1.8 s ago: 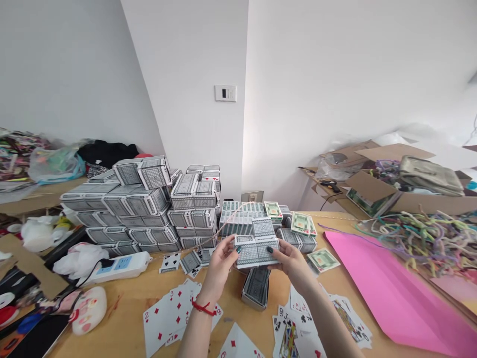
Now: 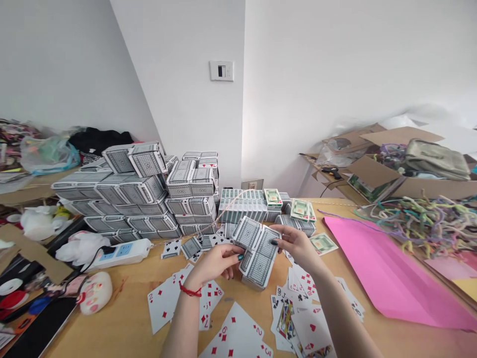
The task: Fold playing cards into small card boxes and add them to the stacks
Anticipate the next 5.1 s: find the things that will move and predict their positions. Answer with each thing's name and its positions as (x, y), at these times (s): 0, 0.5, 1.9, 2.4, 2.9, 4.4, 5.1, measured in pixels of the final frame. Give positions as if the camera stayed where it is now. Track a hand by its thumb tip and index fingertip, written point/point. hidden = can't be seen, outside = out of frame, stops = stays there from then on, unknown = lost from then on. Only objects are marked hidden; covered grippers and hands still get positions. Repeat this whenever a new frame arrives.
folded playing-card lid panel with flaps: (257, 250) (257, 250) (265, 256) (264, 255) (266, 256) hidden (255, 235)
folded playing-card box body: (253, 282) (253, 282) (253, 282) (253, 282) (253, 282) (239, 239) (237, 236)
left hand: (241, 258)/(245, 255) (243, 264)/(244, 262) (244, 261)/(250, 259) (250, 267)/(254, 266) (252, 269)/(256, 266) (241, 241)/(233, 222) (242, 244)/(238, 229)
right hand: (274, 241)/(268, 229) (273, 241)/(268, 230) (284, 246)/(285, 240) (279, 239)/(277, 233) (278, 246)/(278, 231) unknown

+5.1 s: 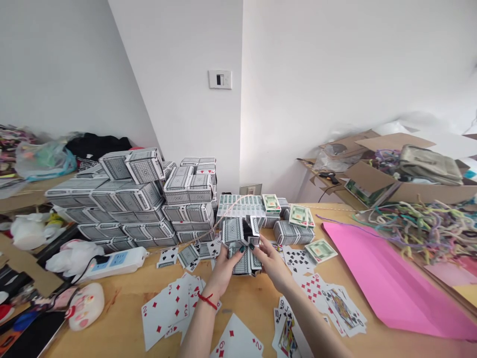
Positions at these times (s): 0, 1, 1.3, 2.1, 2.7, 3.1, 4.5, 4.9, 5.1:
folded playing-card lid panel with flaps: (253, 242) (251, 240) (250, 240) (249, 240) (249, 245) (255, 245) (263, 280) stops
folded playing-card box body: (236, 245) (234, 245) (234, 245) (236, 245) (237, 245) (242, 240) (246, 278) stops
left hand: (241, 251)/(237, 235) (241, 250)/(235, 234) (241, 250)/(234, 233) (243, 250)/(236, 234) (236, 247)/(237, 233) (250, 264)/(237, 227) (235, 249)/(242, 249) stops
right hand: (254, 248)/(253, 231) (254, 247)/(251, 233) (256, 248)/(253, 234) (254, 250)/(254, 232) (254, 266)/(253, 234) (256, 263)/(255, 230) (264, 265)/(259, 246) stops

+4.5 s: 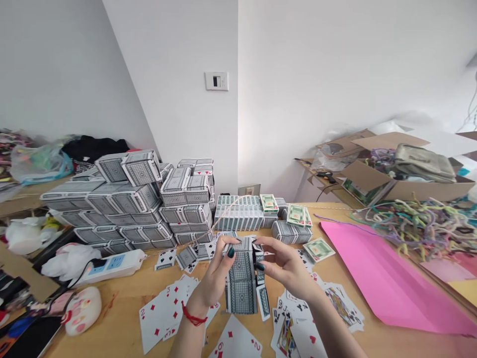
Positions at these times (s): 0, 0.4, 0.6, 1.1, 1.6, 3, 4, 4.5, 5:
right hand: (261, 265)/(256, 246) (261, 265)/(255, 246) (260, 265)/(254, 245) (256, 265)/(250, 246) (256, 265)/(251, 246) (254, 263)/(245, 239) (256, 260)/(247, 238) stops

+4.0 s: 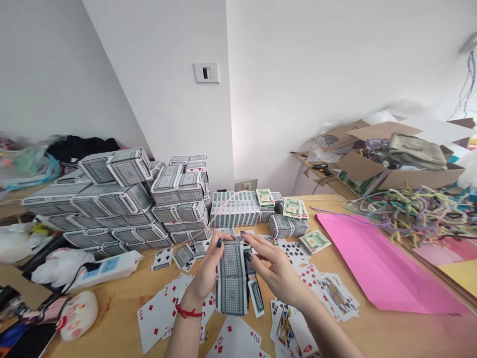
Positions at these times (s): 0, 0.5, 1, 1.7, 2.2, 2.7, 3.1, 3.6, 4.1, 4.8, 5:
folded playing-card lid panel with flaps: (253, 281) (253, 282) (258, 280) (259, 283) (256, 284) (253, 286) (251, 286) (247, 286) (260, 279) (261, 274) (249, 270)
folded playing-card box body: (232, 278) (232, 279) (238, 278) (240, 280) (235, 281) (232, 284) (231, 285) (229, 284) (245, 275) (246, 274) (232, 273)
left hand: (222, 241)/(234, 238) (223, 242)/(233, 239) (227, 242)/(237, 241) (229, 242)/(238, 243) (227, 239)/(237, 240) (224, 240)/(236, 242) (224, 240)/(236, 239) (221, 240)/(233, 242) (248, 262)/(240, 235) (236, 243)/(239, 233) (220, 237)/(225, 229)
right hand: (252, 257)/(243, 235) (251, 256)/(242, 234) (252, 256)/(243, 232) (252, 252)/(243, 230) (255, 265)/(245, 230) (254, 277)/(244, 236) (252, 279)/(244, 237) (247, 275)/(242, 237) (254, 256)/(250, 227) (263, 247)/(253, 226) (264, 252)/(251, 229)

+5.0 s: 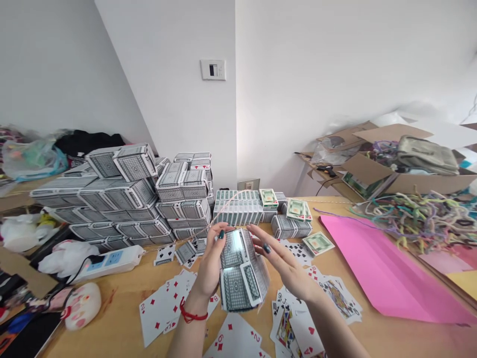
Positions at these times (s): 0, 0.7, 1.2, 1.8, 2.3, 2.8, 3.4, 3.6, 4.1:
folded playing-card lid panel with flaps: (252, 270) (265, 268) (266, 263) (266, 264) (263, 262) (260, 266) (266, 271) stops
folded playing-card box body: (235, 271) (248, 260) (243, 259) (242, 259) (243, 257) (243, 260) (241, 268) stops
left hand: (224, 235)/(229, 227) (241, 249)/(237, 226) (239, 258)/(236, 235) (233, 257)/(234, 235) (237, 258)/(234, 236) (231, 241)/(235, 223) (233, 238)/(238, 228) stops

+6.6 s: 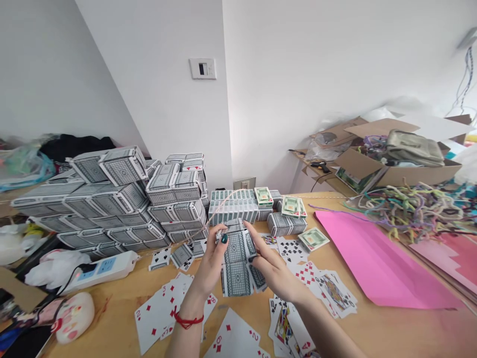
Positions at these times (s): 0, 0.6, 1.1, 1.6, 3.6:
folded playing-card lid panel with flaps: (253, 264) (254, 258) (253, 262) (250, 251) (230, 239)
folded playing-card box body: (236, 262) (239, 259) (237, 263) (237, 261) (222, 249)
left hand: (225, 238)/(230, 230) (227, 237)/(232, 229) (237, 241)/(232, 229) (235, 240)/(231, 230) (224, 240)/(213, 224)
right hand: (254, 257)/(247, 224) (250, 264)/(255, 224) (257, 253)/(249, 226) (246, 260)/(251, 224) (244, 258)/(240, 235)

